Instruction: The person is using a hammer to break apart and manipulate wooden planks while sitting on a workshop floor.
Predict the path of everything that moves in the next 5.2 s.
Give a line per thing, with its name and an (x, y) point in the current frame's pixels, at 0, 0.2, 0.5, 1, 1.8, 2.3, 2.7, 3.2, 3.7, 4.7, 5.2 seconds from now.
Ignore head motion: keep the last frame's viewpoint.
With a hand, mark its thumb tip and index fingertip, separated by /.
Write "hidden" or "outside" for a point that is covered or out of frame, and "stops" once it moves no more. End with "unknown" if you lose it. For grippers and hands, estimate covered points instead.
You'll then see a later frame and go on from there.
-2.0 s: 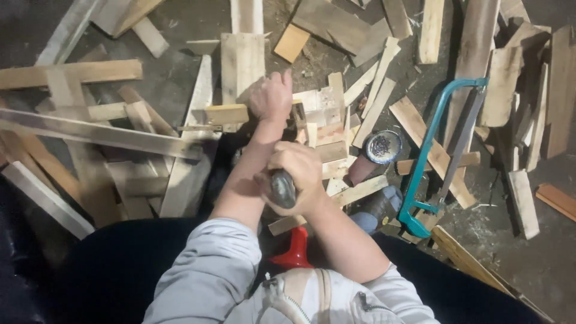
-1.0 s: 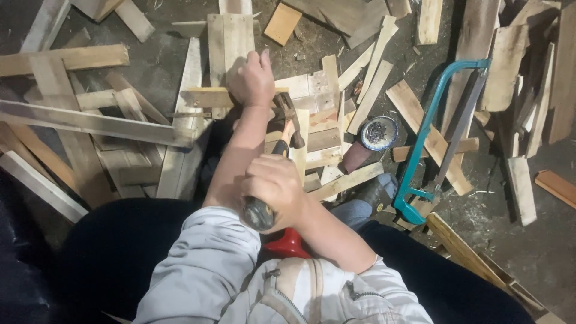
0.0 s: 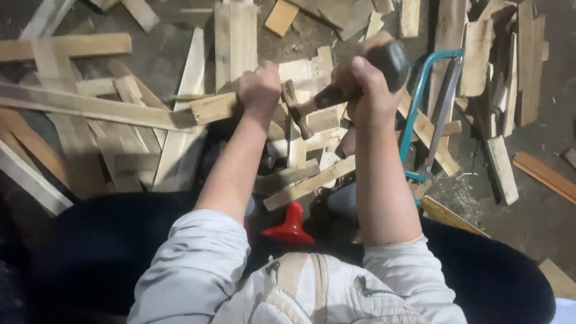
claw hammer with black and orange handle: (335, 94) (314, 106) (300, 106) (288, 81) (267, 76) (276, 85) (281, 101) (280, 116) (280, 117) (293, 105) (299, 97)
short wooden slat: (238, 103) (248, 118) (246, 112) (244, 109) (238, 109) stops
left hand: (274, 72)/(269, 79) (280, 83)/(270, 89) (276, 73)/(267, 80) (272, 72)/(263, 77) (258, 64)/(241, 60) (252, 67)/(229, 49) (255, 66)/(234, 44) (254, 70)/(233, 46) (250, 73)/(231, 47) (259, 73)/(240, 51) (259, 72)/(245, 52)
right hand: (355, 68)/(360, 63) (313, 84)/(316, 79) (297, 72)/(300, 72) (284, 37)/(286, 38) (257, 40)/(264, 38) (264, 82)/(272, 79) (269, 121)/(274, 114) (258, 150)/(269, 141) (255, 157)/(266, 148) (273, 111)/(284, 117) (281, 97)/(289, 96)

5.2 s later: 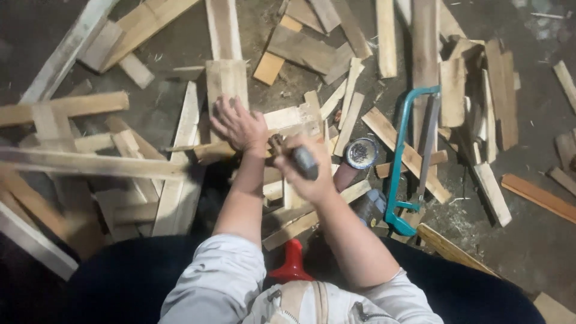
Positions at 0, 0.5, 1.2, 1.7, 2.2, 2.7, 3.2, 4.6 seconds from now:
claw hammer with black and orange handle: (292, 155) (276, 123) (269, 138) (267, 164) (264, 166) (339, 141) (387, 215) (450, 192)
short wooden slat: (234, 148) (237, 151) (236, 147) (231, 141) (227, 135) (246, 121) (272, 127) (305, 160)
left hand: (251, 114)/(236, 98) (245, 112)/(237, 98) (247, 100)/(218, 92) (240, 100)/(213, 87) (234, 94)/(208, 79) (273, 105)/(261, 118) (310, 116)/(285, 118) (304, 153)/(312, 148)
right hand: (275, 157)/(282, 154) (269, 71)/(278, 75) (268, 117)/(276, 115) (258, 191)/(265, 187) (253, 212)/(259, 203) (387, 112)/(386, 113) (453, 177)/(438, 172) outside

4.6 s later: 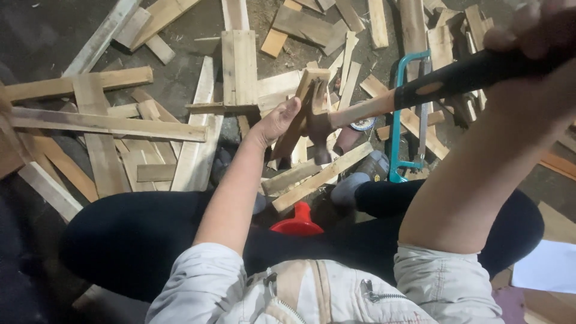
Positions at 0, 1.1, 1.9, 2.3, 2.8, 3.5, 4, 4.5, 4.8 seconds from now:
claw hammer with black and orange handle: (416, 93) (432, 109) (408, 105) (404, 101) (406, 106) (354, 112) (328, 144) (311, 162) (420, 129)
short wooden slat: (298, 115) (302, 127) (307, 132) (319, 132) (314, 125) (308, 118) (308, 118) (312, 118) (309, 128)
left hand: (296, 102)/(304, 109) (314, 112)/(311, 139) (327, 119)/(326, 132) (327, 129)/(340, 123) (322, 121)/(335, 124) (318, 112)/(329, 110) (318, 110)/(329, 112) (322, 120)/(321, 115) (318, 133)/(327, 123)
right hand: outside/(561, 39) outside/(534, 73) (469, 139)/(442, 118) (498, 158)/(450, 102) (494, 197)/(438, 123) (353, 223)/(350, 172) (269, 263)/(281, 219) (244, 258)/(254, 230) (573, 154)/(513, 118)

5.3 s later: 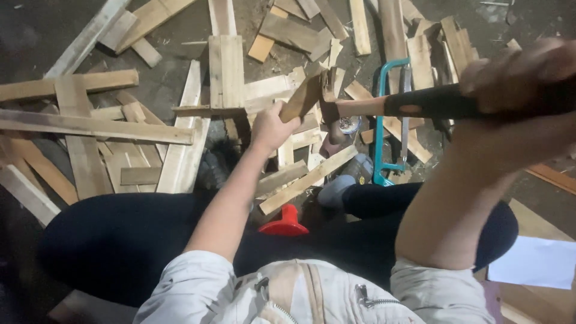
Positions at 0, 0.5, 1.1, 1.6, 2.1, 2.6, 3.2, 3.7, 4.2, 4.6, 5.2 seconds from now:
claw hammer with black and orange handle: (416, 104) (409, 106) (387, 91) (362, 94) (312, 109) (300, 117) (307, 118) (343, 100) (356, 103) (347, 102) (327, 107)
short wooden slat: (293, 108) (285, 117) (280, 119) (263, 102) (250, 136) (248, 138) (247, 136) (258, 134) (254, 114) (248, 108) (248, 105)
left hand: (296, 122)/(288, 112) (294, 121)/(269, 109) (286, 131)/(279, 107) (262, 112)/(258, 95) (238, 148)/(236, 138) (235, 151)/(233, 141) (250, 153)/(237, 139) (273, 132)/(271, 136) (257, 124)/(255, 120) (251, 113)/(245, 104) (250, 111)/(245, 110)
right hand: outside/(539, 86) (528, 38)/(501, 54) (492, 54)/(445, 57) (460, 90)/(414, 78) (355, 78)/(342, 82) (339, 93)/(328, 95) (345, 92)/(330, 100) (421, 78)/(387, 88) (470, 134)/(416, 112) (458, 133)/(407, 116) (407, 132)/(374, 115)

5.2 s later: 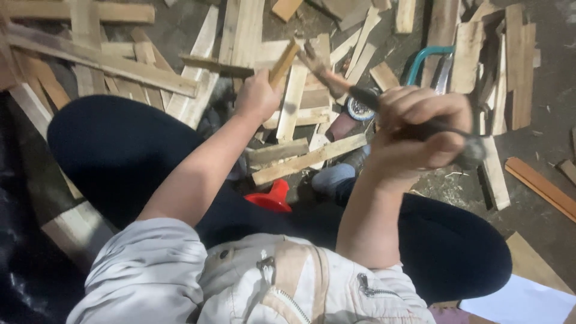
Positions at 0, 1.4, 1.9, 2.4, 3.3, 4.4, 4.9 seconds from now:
claw hammer with black and orange handle: (371, 101) (405, 127) (413, 125) (434, 126) (378, 128) (438, 173) (471, 181)
short wooden slat: (275, 79) (276, 108) (276, 113) (286, 111) (296, 121) (293, 93) (293, 93)
left hand: (275, 86)/(270, 84) (286, 121)/(296, 118) (282, 127)/(289, 125) (296, 106)/(308, 116) (301, 114)/(311, 127) (347, 103)/(354, 96) (349, 96)/(348, 84)
right hand: (458, 149)/(420, 120) (563, 170)/(501, 126) (575, 153)/(526, 121) outside (498, 183)/(469, 169) outside/(531, 182) outside/(565, 207)

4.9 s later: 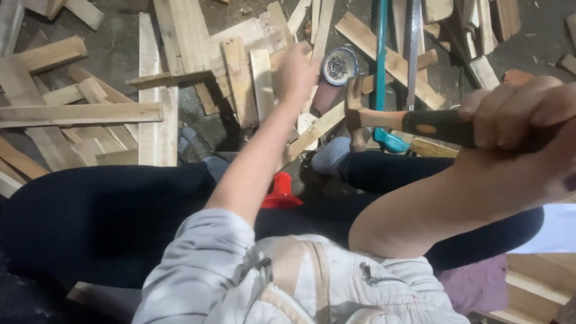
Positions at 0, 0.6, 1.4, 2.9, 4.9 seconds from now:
claw hammer with black and orange handle: (436, 125) (384, 117) (412, 109) (424, 125) (352, 135)
short wooden slat: (240, 83) (255, 89) (262, 113) (271, 127) (271, 170)
left hand: (309, 62)/(305, 49) (266, 99)/(253, 96) (260, 124)/(277, 119) (284, 145)/(294, 149) (303, 182)/(305, 180)
right hand: outside/(541, 125) (497, 100)/(468, 104) outside/(549, 83) outside/(570, 158) (484, 37)/(470, 60)

